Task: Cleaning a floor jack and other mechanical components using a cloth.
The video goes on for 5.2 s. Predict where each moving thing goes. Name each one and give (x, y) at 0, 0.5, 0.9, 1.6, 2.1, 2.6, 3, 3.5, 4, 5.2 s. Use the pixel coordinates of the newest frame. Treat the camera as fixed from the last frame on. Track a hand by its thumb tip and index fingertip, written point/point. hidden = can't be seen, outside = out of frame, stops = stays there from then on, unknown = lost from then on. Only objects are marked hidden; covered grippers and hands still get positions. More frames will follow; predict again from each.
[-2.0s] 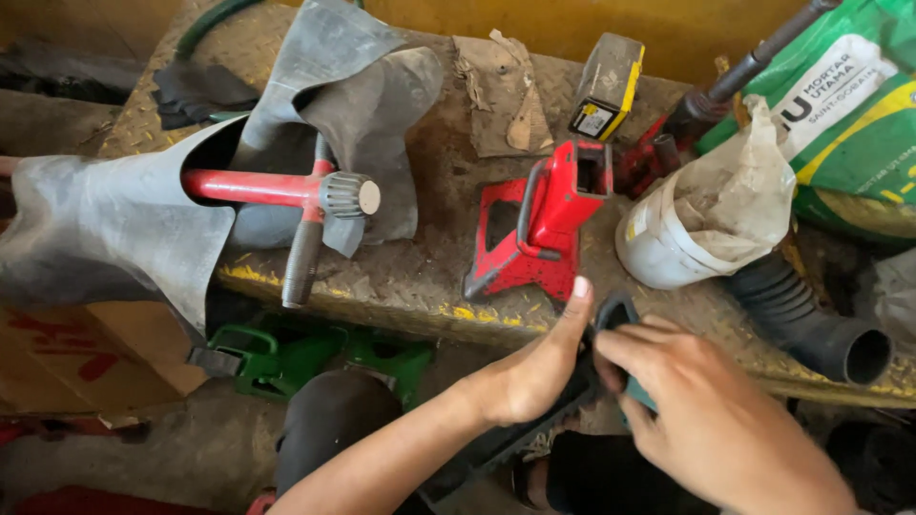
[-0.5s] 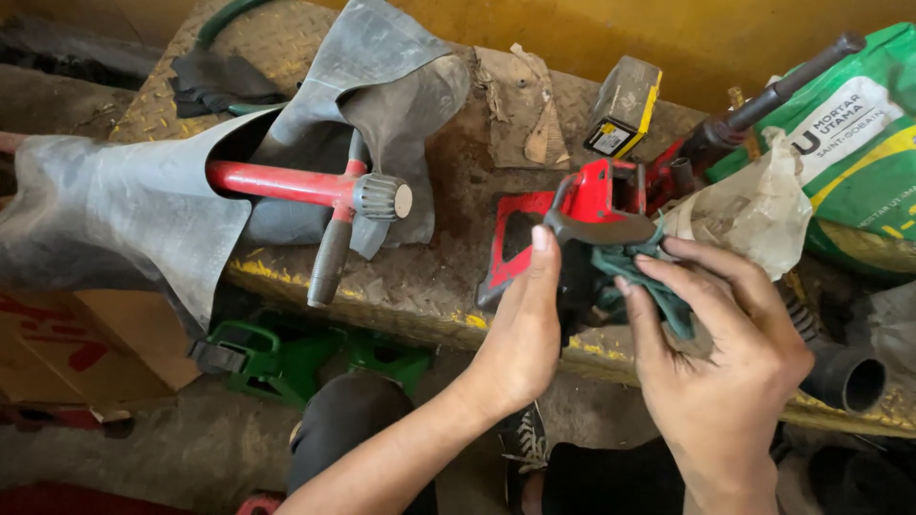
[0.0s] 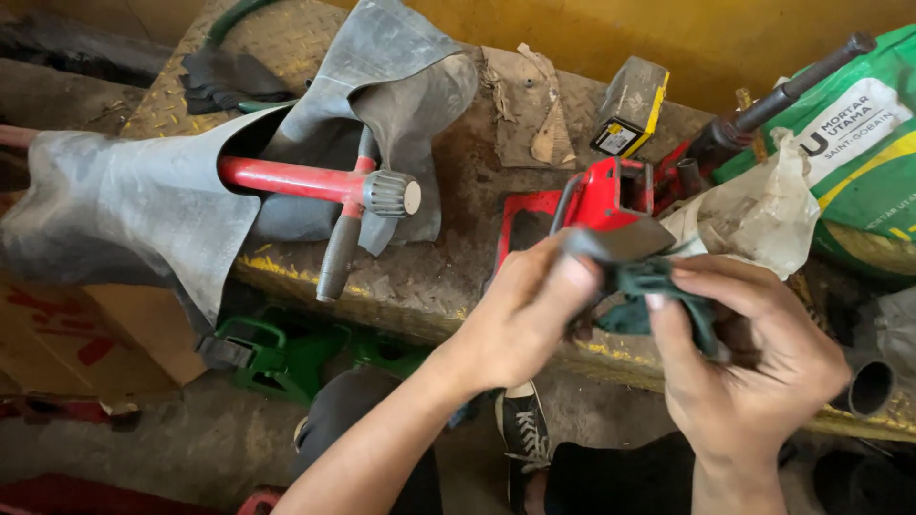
dark toothed jack stand bar: (601, 260) (533, 295) (505, 295) (482, 290) (522, 291) (548, 314) (595, 305) (636, 293) (612, 281) (625, 355)
green cleaning cloth: (651, 300) (562, 333) (561, 377) (615, 309) (528, 404) (675, 290) (640, 202) (706, 264) (639, 300) (657, 296)
left hand: (592, 268)/(617, 264) (477, 211)/(545, 220) (389, 195)/(491, 214) (344, 173)/(483, 218) (424, 175)/(526, 217) (504, 200)/(562, 229) (585, 247)/(570, 220) (670, 326)/(597, 281) (610, 291)/(584, 248) (618, 319)/(618, 282)
right hand: (656, 292)/(683, 271) (549, 321)/(560, 293) (548, 362)/(555, 352) (623, 317)/(631, 293) (580, 364)/(516, 373) (692, 274)/(660, 254) (645, 240)/(640, 158) (731, 217)/(730, 192) (651, 266)/(655, 297) (652, 305)/(629, 318)

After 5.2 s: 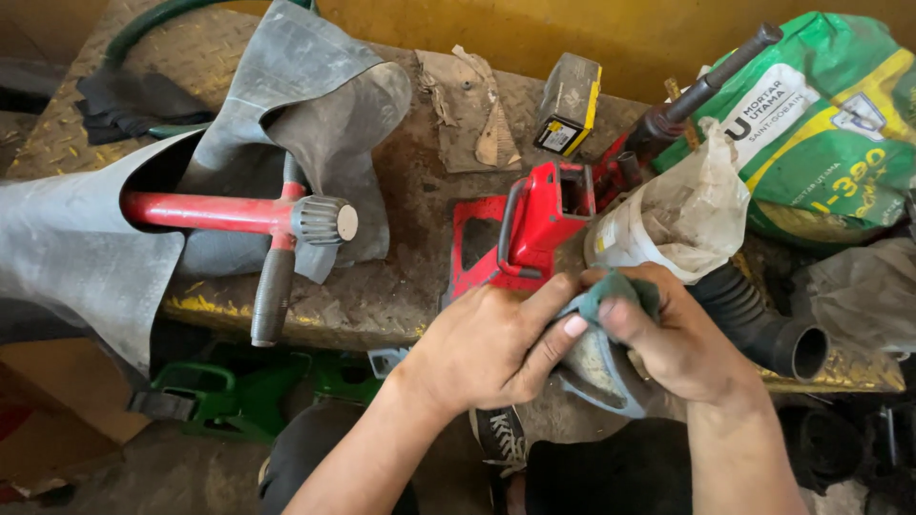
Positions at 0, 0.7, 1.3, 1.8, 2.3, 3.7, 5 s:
dark toothed jack stand bar: (590, 365) (559, 338) (515, 270) (405, 289) (385, 282) hidden (435, 292)
green cleaning cloth: (615, 296) (599, 325) (603, 278) (630, 252) (629, 244) (585, 222) (493, 194)
red jack stand base: (527, 229) (527, 229) (527, 229) (527, 229) (527, 229) (565, 240) (604, 182)
left hand: (579, 328)/(576, 288) (552, 314)/(543, 273) (501, 229)/(482, 240) (406, 175)/(391, 164) (374, 187)/(357, 186) (458, 208)/(394, 200) (415, 159)/(440, 122)
right hand: (611, 307)/(590, 321) (603, 339)/(578, 345) (605, 283)/(603, 319) (630, 254)/(628, 290) (620, 241)/(627, 281) (584, 214)/(596, 204) (483, 219)/(488, 199)

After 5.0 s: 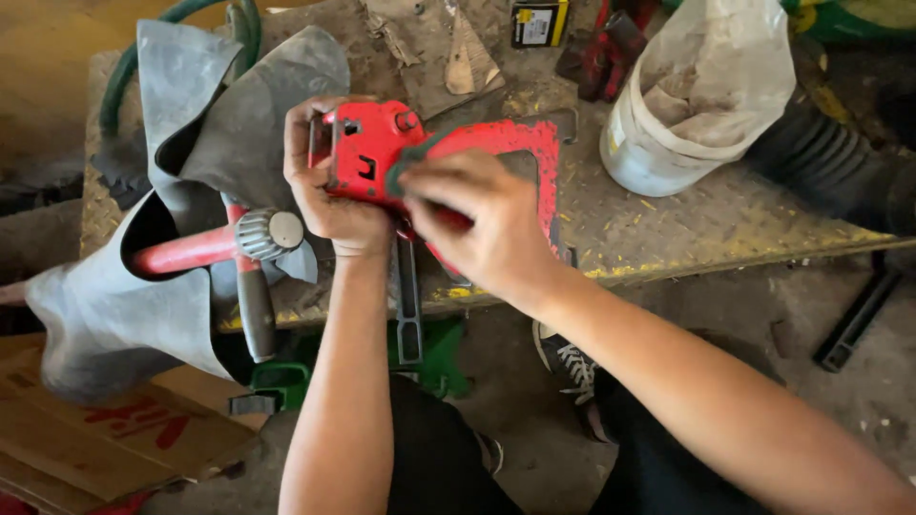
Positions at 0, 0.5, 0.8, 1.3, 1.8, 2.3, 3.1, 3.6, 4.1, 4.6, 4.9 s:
green cleaning cloth: (411, 172) (470, 167) (449, 125) (449, 171) (488, 179) (416, 228) (483, 196) (429, 222) (464, 219) (509, 138) (450, 153)
red jack stand base: (429, 164) (350, 242) hidden hidden hidden hidden hidden hidden hidden (162, 360) (64, 399)
left hand: (317, 163)/(334, 107) (305, 187)/(316, 125) (340, 210)/(356, 135) (339, 207)/(390, 140) (360, 212)/(404, 144) (338, 216)/(379, 147) (305, 206)/(345, 136) (299, 200)/(332, 136) (313, 187)/(334, 125) (306, 173)/(318, 120) (307, 177)/(322, 124)
right hand: (412, 203)/(406, 180) (458, 174)/(451, 153) (447, 138)/(443, 111) (440, 193)/(437, 178) (481, 167)/(484, 155) (415, 279)/(400, 263) (468, 214)/(469, 196) (428, 253)/(420, 235) (457, 236)/(455, 217) (508, 143)/(503, 119) (448, 171)/(446, 130)

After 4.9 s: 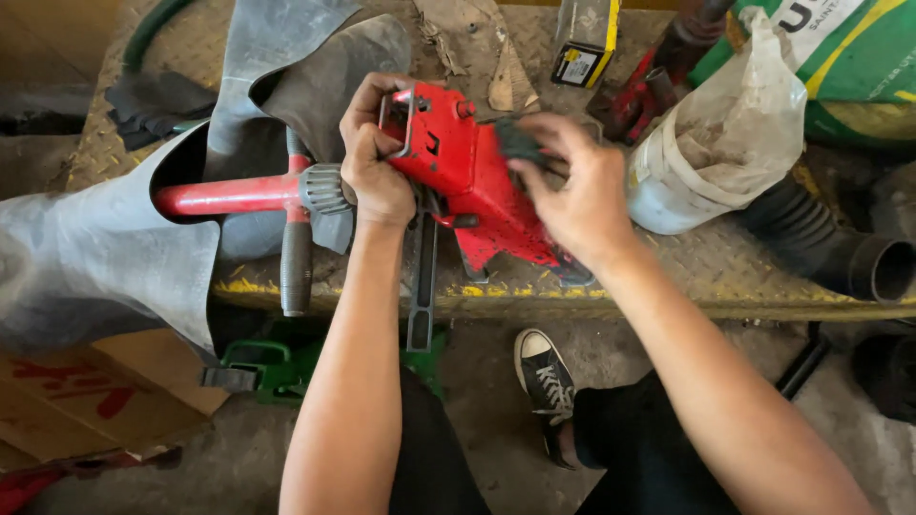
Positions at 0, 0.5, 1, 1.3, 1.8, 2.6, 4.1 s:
green cleaning cloth: (521, 146) (560, 146) (588, 148) (581, 153) (579, 185) (574, 250) (467, 139)
left hand: (385, 139)/(411, 93) (380, 134)/(398, 87) (377, 126)/(401, 89) (368, 125)/(394, 89) (365, 123)/(391, 91) (364, 124)/(384, 85) (380, 107)/(422, 91)
right hand: (515, 162)/(522, 124) (557, 153)/(546, 126) (591, 148)/(585, 128) (577, 162)/(570, 142) (573, 204)/(568, 183) (573, 269)/(567, 246) (475, 157)/(472, 136)

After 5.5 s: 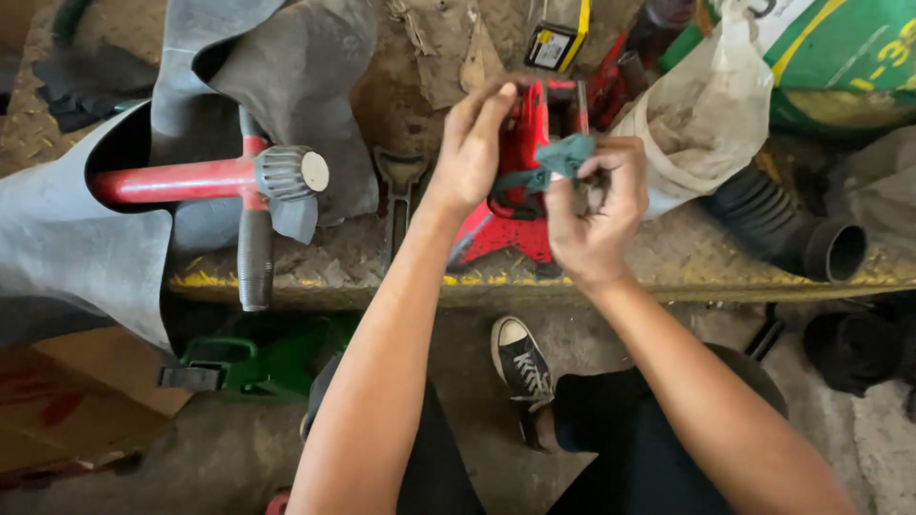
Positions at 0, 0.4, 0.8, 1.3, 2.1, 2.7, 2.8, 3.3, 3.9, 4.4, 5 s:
green cleaning cloth: (563, 157) (571, 180) (536, 189) (512, 153) (577, 199) (525, 224) (511, 233) (457, 260) (529, 260) (559, 248) (558, 244)
red jack stand base: (527, 172) (526, 169) (529, 162) (512, 186) (526, 174) (525, 169) (525, 170) (525, 177) (531, 178) (526, 180) (520, 182)
left hand: (508, 90)/(527, 86) (508, 97)/(522, 87) (508, 98)/(516, 103) (491, 94)/(512, 111) (515, 126)/(494, 131) (504, 123)/(488, 118) (505, 126)/(490, 121) (512, 133)/(494, 124) (514, 142)/(496, 133) (507, 145)/(501, 126) (503, 143)/(491, 136)
right hand: (558, 167)/(585, 174) (562, 173)/(571, 161) (529, 203)/(545, 194) (516, 178)/(518, 165) (573, 201)/(579, 177) (513, 212)/(530, 206) (498, 234)/(511, 232) (477, 279)/(468, 268) (532, 270)/(536, 254) (557, 248)/(568, 237) (553, 258)/(562, 231)

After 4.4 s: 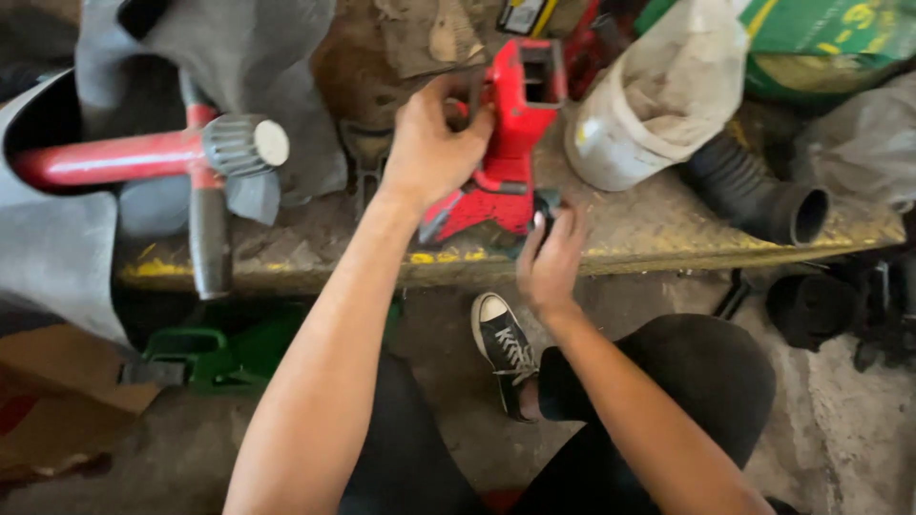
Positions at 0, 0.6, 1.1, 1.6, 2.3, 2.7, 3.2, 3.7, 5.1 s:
green cleaning cloth: (541, 217) (539, 214) (462, 36) (542, 82) (506, 98) (481, 128) (489, 91) (479, 98) (473, 119)
red jack stand base: (507, 146) (500, 149) (489, 157) (500, 152) (488, 164) (481, 178) (493, 154) (510, 137) (515, 141)
left hand: (487, 108)/(479, 89) (482, 108)/(468, 101) (480, 124)/(478, 112) (490, 115)/(485, 99) (492, 109)/(492, 101) (467, 73)/(493, 114) (500, 97)/(492, 93) (483, 118)/(466, 92) (477, 111)/(463, 109)
right hand: (539, 217)/(550, 206) (535, 228)/(543, 200) (496, 62)/(471, 41) (480, 60)/(480, 66) (496, 71)/(476, 42) (480, 70)/(455, 58) (500, 45)/(502, 21) (501, 33)/(503, 35) (503, 30)/(505, 30)

